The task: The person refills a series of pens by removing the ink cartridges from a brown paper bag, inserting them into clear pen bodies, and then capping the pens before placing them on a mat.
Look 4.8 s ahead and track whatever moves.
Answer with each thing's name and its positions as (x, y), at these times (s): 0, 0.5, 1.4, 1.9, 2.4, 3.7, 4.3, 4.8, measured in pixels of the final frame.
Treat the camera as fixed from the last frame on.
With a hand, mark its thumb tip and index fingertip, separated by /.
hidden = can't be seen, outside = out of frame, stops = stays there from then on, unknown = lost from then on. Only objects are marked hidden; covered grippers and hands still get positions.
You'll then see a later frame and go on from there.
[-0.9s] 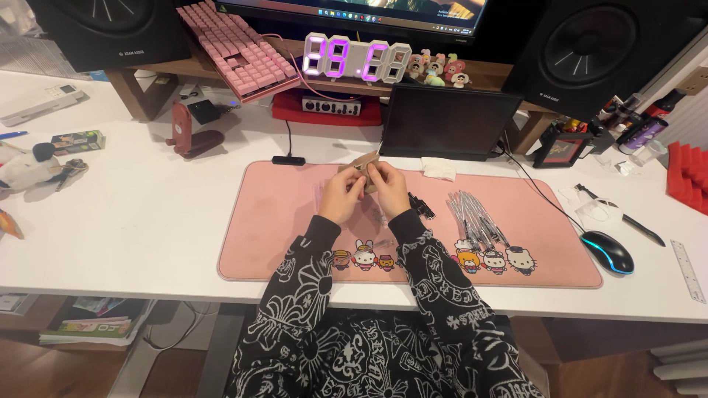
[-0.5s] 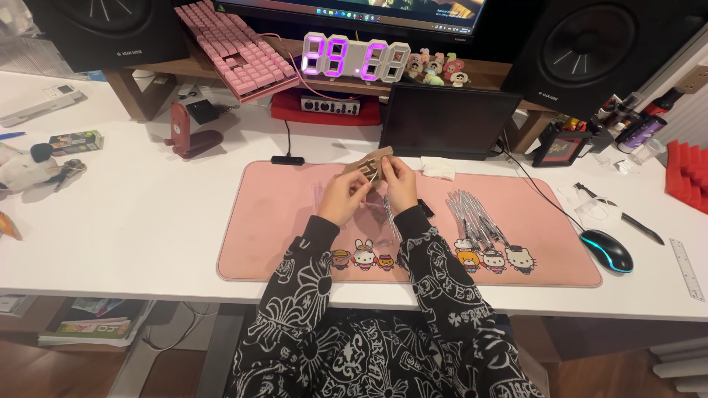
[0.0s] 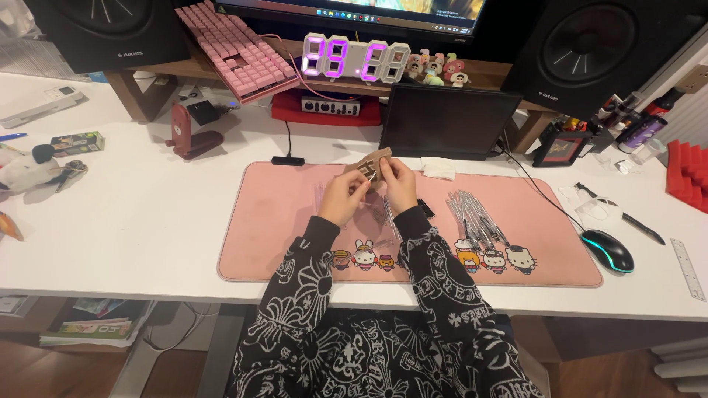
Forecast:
thin white ink cartridge: (370, 180) (368, 177) (363, 174) (339, 165) (331, 161) (358, 168) (368, 164) (376, 159)
left hand: (369, 185)/(371, 188) (366, 185)/(369, 187) (362, 175)/(360, 174) (344, 160)/(344, 162) (344, 162)/(345, 162) (363, 183)/(363, 177) stops
right hand: (382, 159)/(376, 161) (381, 158)/(375, 160) (381, 157)/(376, 161) (371, 164)/(370, 166) (370, 165)/(370, 169) (367, 166)/(363, 169) (373, 163)/(370, 166) (371, 163)/(370, 168)

